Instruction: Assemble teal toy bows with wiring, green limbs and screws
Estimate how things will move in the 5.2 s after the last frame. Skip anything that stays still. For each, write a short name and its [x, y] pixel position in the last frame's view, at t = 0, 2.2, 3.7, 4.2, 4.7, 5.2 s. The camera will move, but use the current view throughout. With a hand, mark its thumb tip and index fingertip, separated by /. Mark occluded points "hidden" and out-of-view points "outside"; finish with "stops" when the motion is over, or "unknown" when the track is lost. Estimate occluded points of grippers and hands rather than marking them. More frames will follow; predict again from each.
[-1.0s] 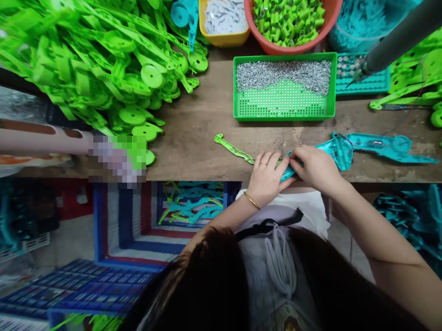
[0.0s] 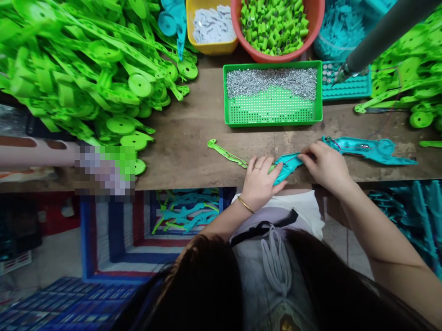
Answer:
translucent plastic blade insert: hidden [311, 138] [237, 161] [239, 164] stops
left hand: [286, 182]/[283, 165] [212, 144]/[214, 131] [216, 143]/[215, 136] [190, 123]/[195, 121] [94, 23]/[92, 24] [166, 48]/[172, 54]
right hand: [301, 154]/[302, 156] [307, 165]/[314, 138] [259, 169]/[263, 154] [263, 170]/[264, 153] [285, 163]/[284, 148] [281, 163]/[280, 151]

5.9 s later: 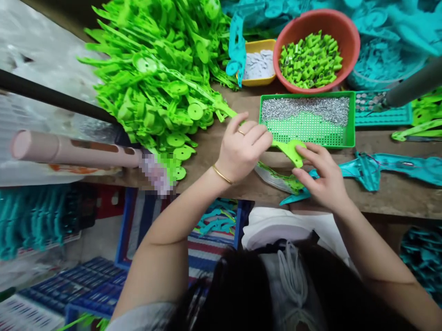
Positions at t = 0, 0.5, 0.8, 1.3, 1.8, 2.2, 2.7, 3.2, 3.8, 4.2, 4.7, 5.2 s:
teal toy bow body: [366, 169] [366, 169] [366, 169] [366, 169] [366, 169] [366, 169] [369, 164] [379, 164] [379, 163] [376, 160] [385, 159] [384, 159]
green limb base half: [278, 176] [278, 176] hidden hidden hidden hidden [259, 178] [263, 180] [260, 188] [261, 186] [263, 187] [269, 187]
translucent plastic blade insert: [272, 180] [272, 180] [272, 180] [272, 180] [272, 180] [271, 184] [261, 181] [266, 184] hidden hidden hidden [269, 190]
green limb cover half: [273, 144] [277, 169] [275, 176] [275, 177] [273, 179] [270, 174] [262, 174] [266, 177] [263, 183] [263, 181] [264, 183] [270, 183]
left hand: [270, 138]/[271, 147] [233, 146]/[231, 139] [241, 151]/[243, 155] [246, 154]/[244, 156] [248, 162]/[242, 160] [277, 175]/[263, 169] [279, 180]/[264, 174] [287, 191]/[273, 176] [288, 193]/[277, 183] [275, 185]/[267, 178] [252, 176]/[252, 175] [251, 174]/[253, 168]
right hand: [293, 170]/[291, 149] [298, 188]/[296, 175] [295, 195]/[294, 182] [293, 195]/[291, 181] [292, 198]/[293, 177] [294, 198]/[295, 176] [274, 187]/[287, 181] [296, 191]/[293, 185] [294, 194]/[293, 188] [289, 193]/[291, 188] [260, 190]/[262, 189] [278, 195]/[281, 188]

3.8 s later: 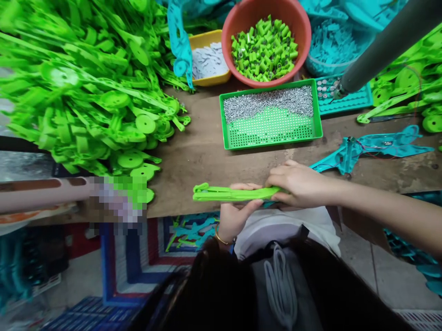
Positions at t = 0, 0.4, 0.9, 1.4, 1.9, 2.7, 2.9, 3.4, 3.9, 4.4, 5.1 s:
teal toy bow body: [347, 154] [345, 150] [349, 150] [352, 148] [350, 149] [350, 147] [359, 152] [354, 150] [344, 150] [290, 163] [283, 167]
green limb base half: [236, 198] [235, 197] [234, 197] [238, 195] [233, 197] [231, 197] [239, 200] [218, 207] hidden hidden hidden
translucent plastic blade insert: hidden hidden hidden [239, 201] hidden hidden hidden [232, 210] [220, 188] [201, 189] [197, 183]
green limb cover half: [237, 192] [236, 191] [236, 193] [242, 191] [238, 194] [236, 195] [244, 197] [224, 198] [225, 176] [209, 182] [202, 178]
left hand: [263, 199]/[252, 190] [246, 195]/[239, 187] [219, 190]/[222, 187] [216, 189]/[221, 180] [257, 202]/[250, 193] [246, 200]/[242, 193] [244, 202]/[240, 195] [282, 209]/[274, 195] [279, 202]/[274, 203] [246, 203]/[244, 208] [201, 197]/[196, 194]
right hand: [271, 197]/[271, 191] [267, 198]/[269, 191] [232, 203]/[238, 199] [255, 202]/[259, 193] [259, 194]/[259, 196] [245, 194]/[248, 198] [259, 205]/[259, 195] [262, 208]/[268, 201] [249, 184]/[262, 180] [289, 157]/[284, 150] [403, 74]/[404, 84]

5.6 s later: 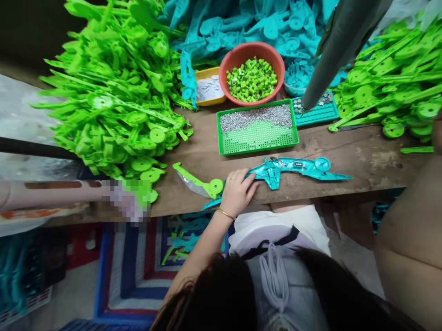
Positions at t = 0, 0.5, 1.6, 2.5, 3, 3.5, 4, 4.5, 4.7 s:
teal toy bow body: [271, 171] [282, 174] [274, 168] [272, 173] [271, 173] [279, 171] stops
green limb base half: hidden hidden [363, 161] [345, 164] [341, 163] [358, 154] [358, 154] [358, 154] [356, 150]
thin red wire: hidden [374, 203] hidden hidden hidden [365, 208] [360, 161] [361, 149] [353, 151]
left hand: [257, 183]/[257, 176] [293, 165]/[295, 154] [331, 184]/[339, 167] [337, 193]/[332, 168] [324, 178]/[329, 169] [365, 181]/[366, 177] [352, 160]/[346, 164] [348, 153]/[349, 154] [346, 158]/[343, 160]

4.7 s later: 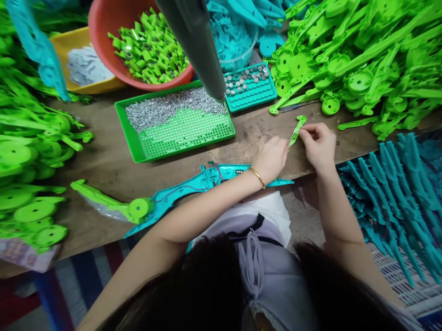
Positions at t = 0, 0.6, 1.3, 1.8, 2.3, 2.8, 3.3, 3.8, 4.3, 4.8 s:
green limb base half: [291, 141] [290, 140] [290, 140] [291, 144] [291, 145] [289, 147] [287, 148] [286, 147] [293, 140] [286, 149]
thin red wire: [294, 139] [293, 139] [292, 139] [287, 149] [285, 151] [285, 153] [283, 156] [280, 157] [281, 159] [282, 161]
left hand: [288, 147]/[287, 148] [289, 157]/[289, 154] [283, 155]/[289, 146] [283, 151]/[289, 149] [281, 153]/[283, 154] [279, 155]/[284, 154] [280, 162]/[278, 161] [277, 165]/[278, 162] [277, 169]/[280, 165] [278, 169]/[281, 165]
right hand: [300, 131]/[300, 131] [298, 133]/[297, 135] [302, 143]/[294, 133] [289, 151]/[284, 149] [290, 158]/[284, 151] [287, 159]/[284, 156] [285, 159]/[283, 159] [283, 158]/[281, 158] [285, 162]/[280, 163] [287, 165]/[282, 165]

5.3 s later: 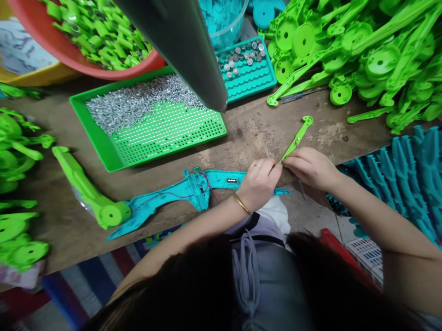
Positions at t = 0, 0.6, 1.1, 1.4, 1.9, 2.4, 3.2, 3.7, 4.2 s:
thin red wire: [282, 162] [282, 162] [280, 162] [281, 159] [285, 155] [287, 150] [279, 161] [274, 170] [275, 170]
left hand: [278, 172]/[281, 166] [279, 171]/[281, 167] [278, 172]/[281, 169] [278, 171]/[278, 167] [277, 170]/[277, 167] [275, 170]/[284, 155] [273, 173]/[269, 169] [268, 177]/[266, 176] [267, 179]/[271, 176]
right hand: [288, 167]/[281, 165] [288, 167]/[283, 165] [283, 160]/[282, 161] [285, 159]/[281, 152] [289, 153]/[288, 152] [291, 148]/[291, 147] [292, 156]/[286, 150] [282, 171]/[275, 163] [282, 173]/[275, 166]

